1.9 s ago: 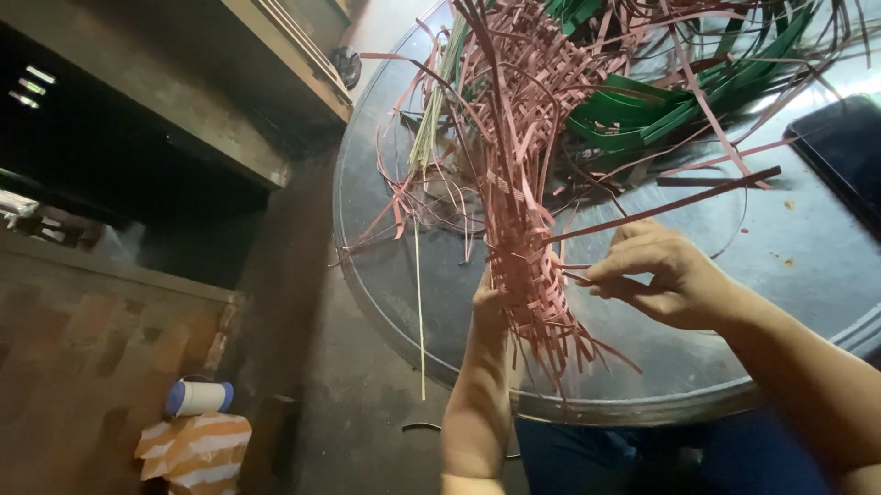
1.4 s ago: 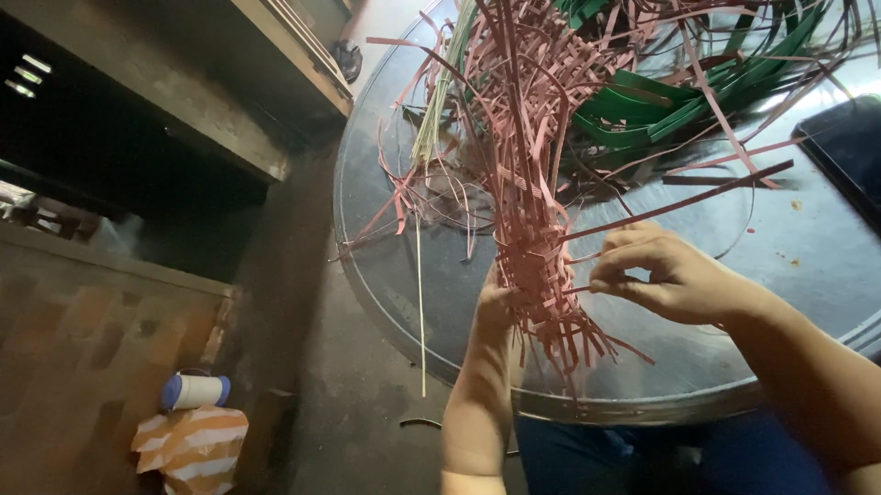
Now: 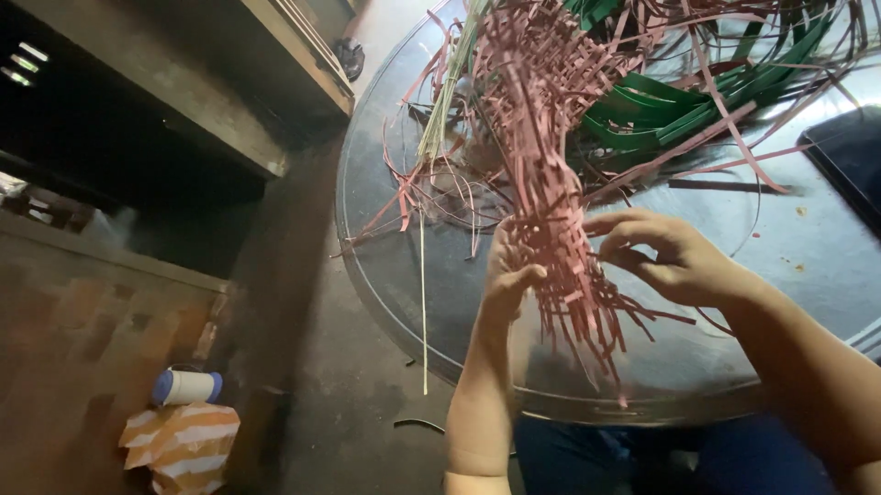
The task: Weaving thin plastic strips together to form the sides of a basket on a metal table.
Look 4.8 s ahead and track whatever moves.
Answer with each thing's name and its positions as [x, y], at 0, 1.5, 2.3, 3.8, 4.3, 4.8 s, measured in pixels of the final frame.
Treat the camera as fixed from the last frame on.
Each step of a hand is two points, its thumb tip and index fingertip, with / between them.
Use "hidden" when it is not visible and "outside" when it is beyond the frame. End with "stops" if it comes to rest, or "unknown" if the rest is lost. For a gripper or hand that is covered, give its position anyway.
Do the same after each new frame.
left hand: [549, 266]/[530, 217] [569, 271]/[538, 205] [565, 273]/[538, 205] [577, 279]/[548, 211] [551, 274]/[532, 211] [557, 277]/[539, 216]
right hand: [609, 257]/[598, 261] [600, 249]/[592, 249] [589, 253]/[585, 255] [591, 262]/[591, 261] [624, 275]/[609, 251] [621, 254]/[616, 253]

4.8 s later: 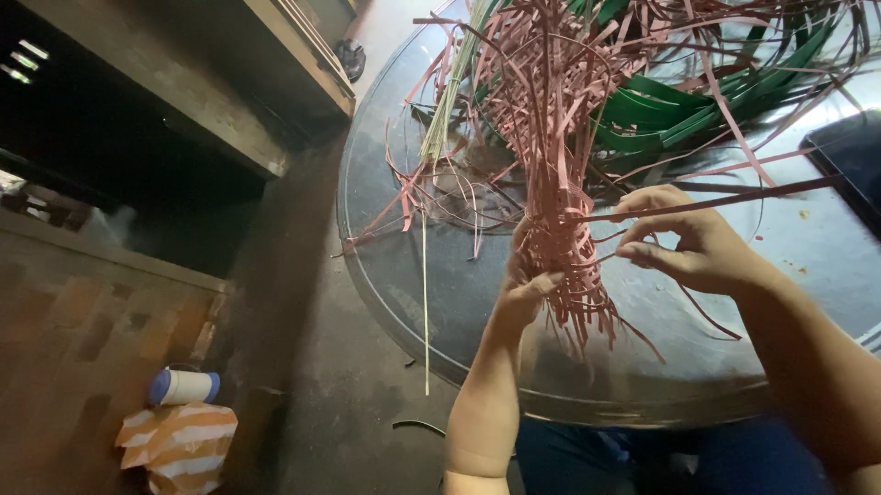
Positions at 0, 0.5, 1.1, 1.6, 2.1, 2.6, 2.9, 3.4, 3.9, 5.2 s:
partly woven pink strip basket: [559, 237] [561, 234] [569, 238] [567, 238] [576, 236] [562, 218] [560, 212] [554, 211] [541, 217] [552, 214]
left hand: [561, 278]/[543, 217] [575, 277]/[546, 208] [580, 281]/[558, 207] [575, 282]/[550, 225] [570, 295]/[555, 216] [575, 272]/[534, 203] [586, 266]/[546, 211] [570, 265]/[552, 212] [553, 269]/[565, 239] [568, 257]/[540, 216]
right hand: [625, 255]/[620, 254] [602, 268]/[602, 259] [621, 277]/[612, 265] [612, 258]/[588, 218] [604, 265]/[582, 209] [600, 230]/[602, 194] [582, 264]/[568, 255] [595, 279]/[594, 271] [624, 249]/[610, 243] [599, 250]/[601, 250]

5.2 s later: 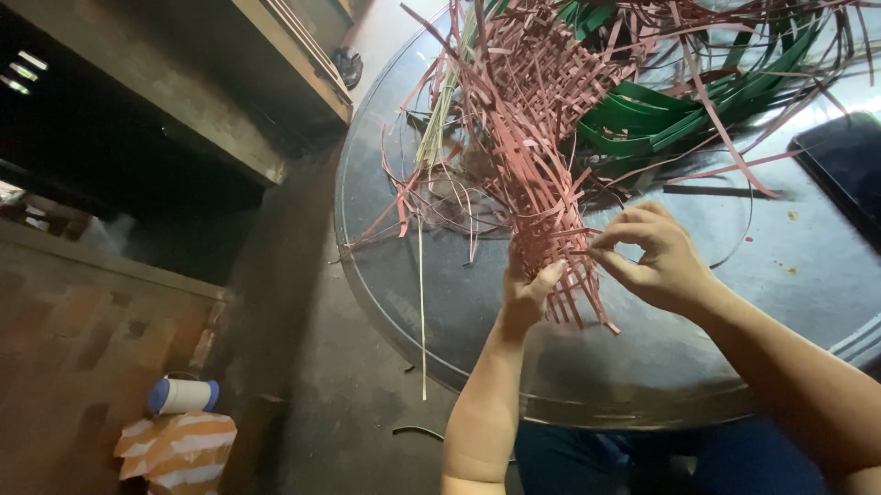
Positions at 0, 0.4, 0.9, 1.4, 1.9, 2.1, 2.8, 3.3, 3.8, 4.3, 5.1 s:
partly woven pink strip basket: [545, 217] [544, 215] [553, 214] [557, 215] [551, 218] [558, 216] [562, 198] [601, 166] [635, 150] [597, 189] [569, 213]
left hand: [562, 260]/[533, 220] [571, 258]/[543, 217] [575, 261]/[553, 221] [581, 263]/[560, 220] [579, 262]/[539, 222] [574, 266]/[543, 225] [560, 252]/[516, 242] [515, 241]/[521, 257] [557, 258]/[559, 243] [587, 298]/[582, 229] [610, 339]/[565, 214]
right hand: [591, 252]/[594, 253] [594, 248]/[599, 251] [594, 251]/[595, 253] [590, 255]/[595, 249] [589, 248]/[588, 247] [593, 248]/[599, 248] [584, 240]/[584, 236] [612, 211]/[615, 208] [653, 188]/[651, 192] [620, 211]/[620, 220] [592, 239]/[593, 243]

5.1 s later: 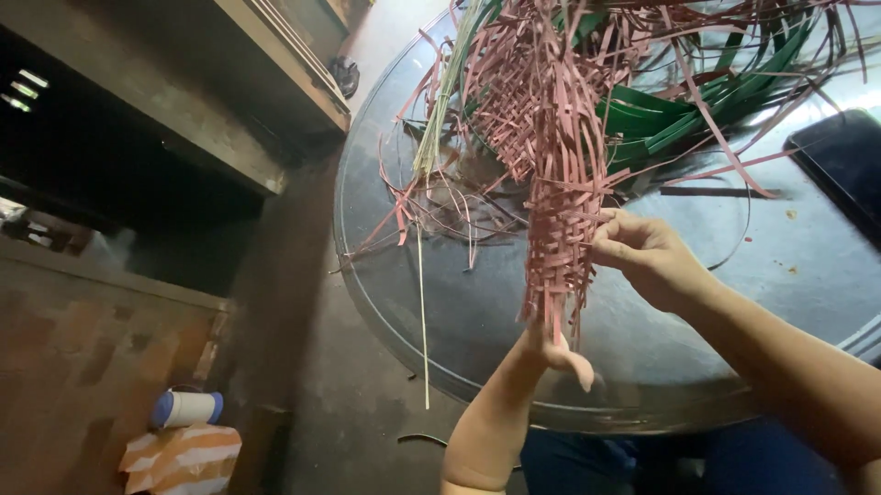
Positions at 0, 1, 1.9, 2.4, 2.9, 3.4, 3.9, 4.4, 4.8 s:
left hand: [608, 348]/[560, 222] [624, 384]/[561, 245] [623, 363]/[574, 254] [592, 305]/[557, 242] [584, 266]/[559, 236] [593, 262]/[577, 233] [562, 269]/[554, 251] [562, 273]/[551, 249] [574, 263]/[554, 236]
right hand: [588, 245]/[589, 249] [576, 246]/[585, 256] [582, 246]/[596, 259] [572, 258]/[579, 267] [574, 258]/[579, 262] [568, 262]/[577, 261] [586, 283]/[573, 259] [592, 273]/[587, 267] [586, 265]/[589, 264]

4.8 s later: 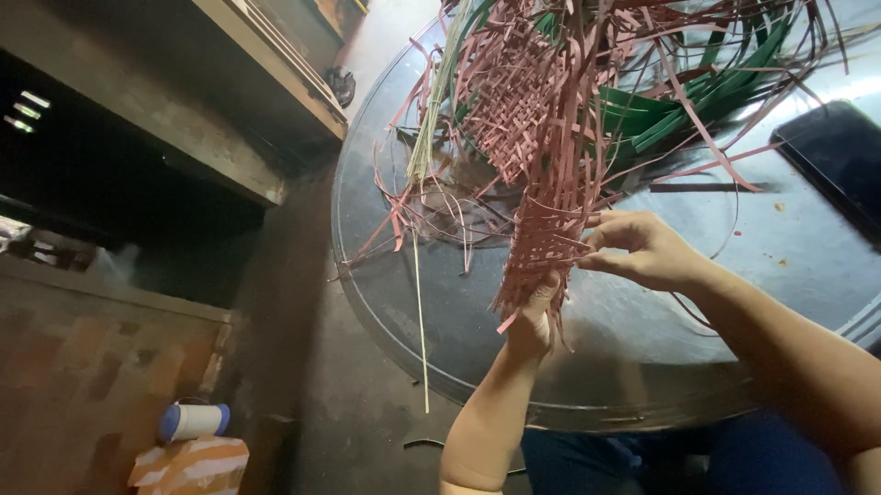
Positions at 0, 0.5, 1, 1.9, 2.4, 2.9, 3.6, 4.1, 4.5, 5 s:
partly woven pink strip basket: [549, 224] [536, 225] [552, 224] [541, 223] [514, 234] [529, 237] [487, 224] [577, 222] [665, 160] [546, 239]
left hand: [564, 262]/[544, 235] [549, 270]/[537, 246] [572, 266]/[548, 235] [562, 258]/[546, 250] [547, 271]/[528, 269] [555, 268]/[533, 265] [478, 245]/[497, 235] [530, 271]/[567, 240] [547, 275]/[558, 279] [567, 264]/[552, 238]
right hand: [576, 263]/[580, 262] [583, 267]/[573, 253] [572, 263]/[579, 251] [569, 252]/[578, 243] [556, 279]/[567, 278] [571, 271]/[566, 265] [605, 211]/[611, 188] [566, 254]/[562, 230] [664, 171]/[657, 172] [572, 241]/[552, 236]

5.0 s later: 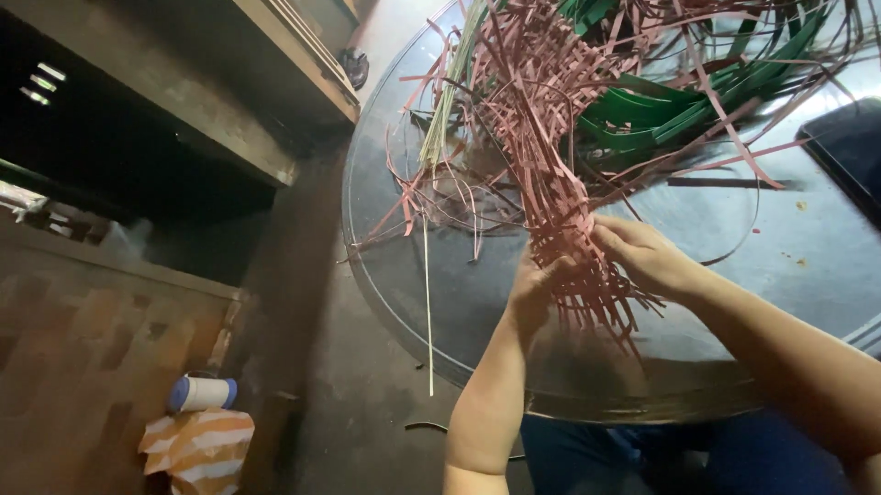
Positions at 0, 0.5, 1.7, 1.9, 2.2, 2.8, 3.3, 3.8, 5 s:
partly woven pink strip basket: [562, 227] [508, 222] [498, 239] [501, 237] [504, 240] [540, 239] [492, 250] [493, 238] [546, 234]
left hand: [582, 253]/[567, 226] [510, 233]/[496, 218] [519, 256]/[486, 215] [524, 258]/[496, 229] [531, 268]/[518, 261] [568, 287]/[577, 252] [554, 277]/[550, 237] [516, 254]/[498, 231] [569, 279]/[505, 220]
right hand: [588, 230]/[567, 224] [565, 286]/[566, 255] [570, 291]/[576, 290] [571, 293]/[574, 294] [576, 289]/[584, 290] [582, 272]/[578, 255] [610, 245]/[612, 245] [581, 280]/[571, 256] [569, 310]/[549, 257]

